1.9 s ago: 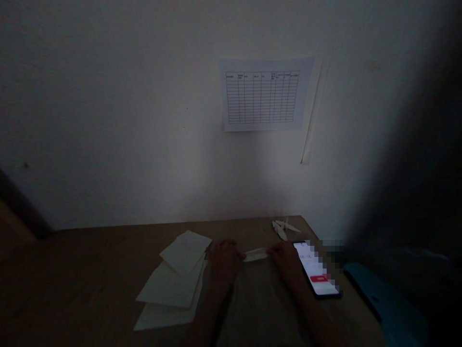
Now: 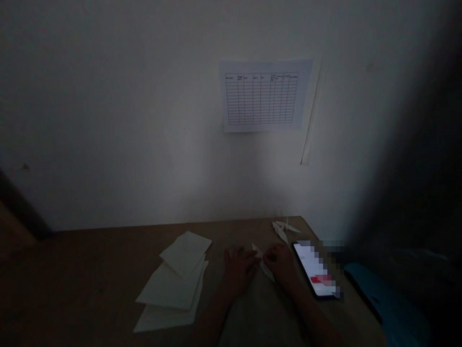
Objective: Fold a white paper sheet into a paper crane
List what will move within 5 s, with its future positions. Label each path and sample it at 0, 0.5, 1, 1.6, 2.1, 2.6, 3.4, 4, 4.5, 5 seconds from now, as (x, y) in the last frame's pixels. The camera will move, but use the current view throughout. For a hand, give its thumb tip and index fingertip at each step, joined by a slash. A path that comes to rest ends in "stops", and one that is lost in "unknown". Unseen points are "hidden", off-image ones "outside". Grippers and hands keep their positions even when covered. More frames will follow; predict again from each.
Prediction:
folded white paper: (263, 262) (262, 262) (263, 263) (263, 263) (264, 263) (263, 262) (259, 273) stops
left hand: (257, 266)/(262, 259) (254, 265)/(260, 255) (258, 266)/(262, 255) (258, 253)/(257, 246) (264, 259)/(256, 246) (272, 273)/(254, 244) (256, 263)/(256, 252) (260, 291)/(253, 251) (261, 293)/(257, 258) (259, 285)/(257, 259)
right hand: (266, 257)/(265, 260) (267, 257)/(265, 256) (267, 259)/(265, 258) (267, 260)/(264, 259) (269, 258)/(265, 258) (270, 258)/(263, 254) (263, 263)/(261, 261) (264, 287)/(260, 262) (266, 281)/(260, 265) (266, 270)/(259, 270)

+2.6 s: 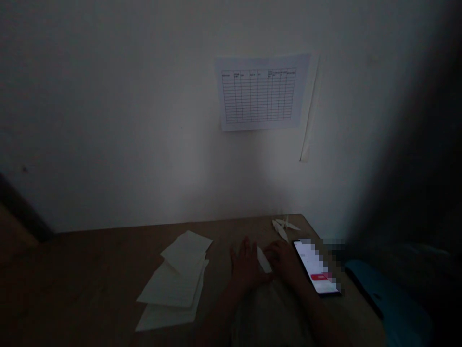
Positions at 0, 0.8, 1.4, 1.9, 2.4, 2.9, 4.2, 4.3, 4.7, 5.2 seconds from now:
folded white paper: (263, 260) (260, 271) stops
left hand: (273, 271)/(255, 243) (256, 261)/(257, 250) (261, 288)/(254, 249) (261, 291)/(258, 256) (260, 282)/(257, 257) (259, 278)/(254, 271) (256, 264)/(253, 263) (255, 263)/(254, 263) stops
right hand: (270, 256)/(264, 252) (264, 261)/(262, 259) (264, 285)/(260, 260) (266, 279)/(261, 263) (267, 268)/(260, 268) (269, 266)/(259, 266) (262, 262)/(262, 261) stops

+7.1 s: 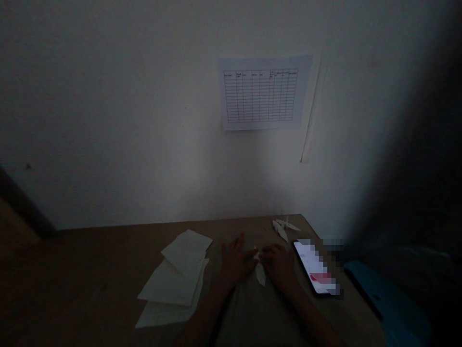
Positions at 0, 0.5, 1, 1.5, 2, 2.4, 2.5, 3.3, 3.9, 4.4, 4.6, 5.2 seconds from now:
folded white paper: (259, 267) (259, 267) (259, 267) (258, 266) (259, 264) (259, 263) (259, 263) (261, 252) (257, 250) (260, 261) stops
left hand: (257, 261)/(257, 250) (257, 263)/(257, 249) (258, 267)/(257, 248) (256, 266)/(257, 248) (256, 265)/(253, 245) (253, 262)/(249, 246) (254, 262)/(249, 247) (253, 259)/(248, 241) (249, 255)/(252, 250) (253, 258)/(254, 253) (254, 260)/(254, 253) (255, 265)/(255, 260)
right hand: (264, 259)/(258, 259) (264, 260)/(259, 260) (264, 261)/(261, 257) (266, 263)/(260, 255) (265, 263)/(258, 252) (266, 262)/(258, 254) (266, 262)/(258, 253) (267, 255)/(266, 253) (264, 256)/(262, 257) (267, 260)/(259, 260) (265, 260)/(260, 261) (269, 262)/(260, 263)

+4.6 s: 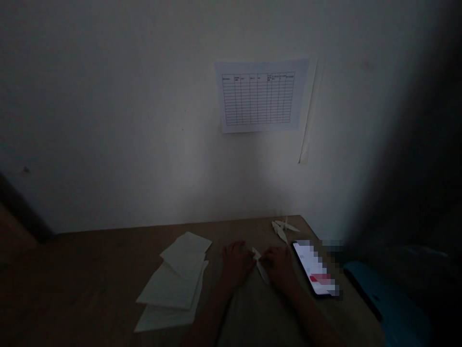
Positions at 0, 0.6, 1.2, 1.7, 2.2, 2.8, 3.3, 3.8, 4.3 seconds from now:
folded white paper: (260, 264) (261, 266) (261, 264) (261, 261) (259, 256) stops
left hand: (253, 262)/(253, 255) (255, 266)/(254, 262) (258, 271)/(255, 262) (260, 270)/(258, 264) (257, 264)/(257, 264) (255, 261)/(254, 262) (256, 261)/(255, 261) (255, 259)/(255, 258) (256, 258)/(255, 255)

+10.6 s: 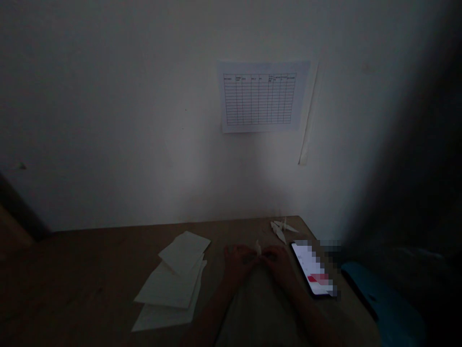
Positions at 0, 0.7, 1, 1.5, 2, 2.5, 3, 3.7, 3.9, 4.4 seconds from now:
left hand: (258, 260)/(257, 254) (251, 258)/(253, 251) (251, 257)/(252, 253) (252, 259)/(255, 257) (255, 261)/(256, 256) (254, 256)/(255, 248) (256, 256)/(254, 249) (257, 263)/(253, 246) stops
right hand: (262, 256)/(262, 256) (262, 258)/(260, 253) (263, 257)/(261, 255) (263, 259)/(261, 258) (264, 260)/(262, 261) (263, 260)/(262, 261) (263, 260)/(262, 261) (263, 261)/(257, 260) (262, 261)/(257, 259) (261, 256)/(254, 247)

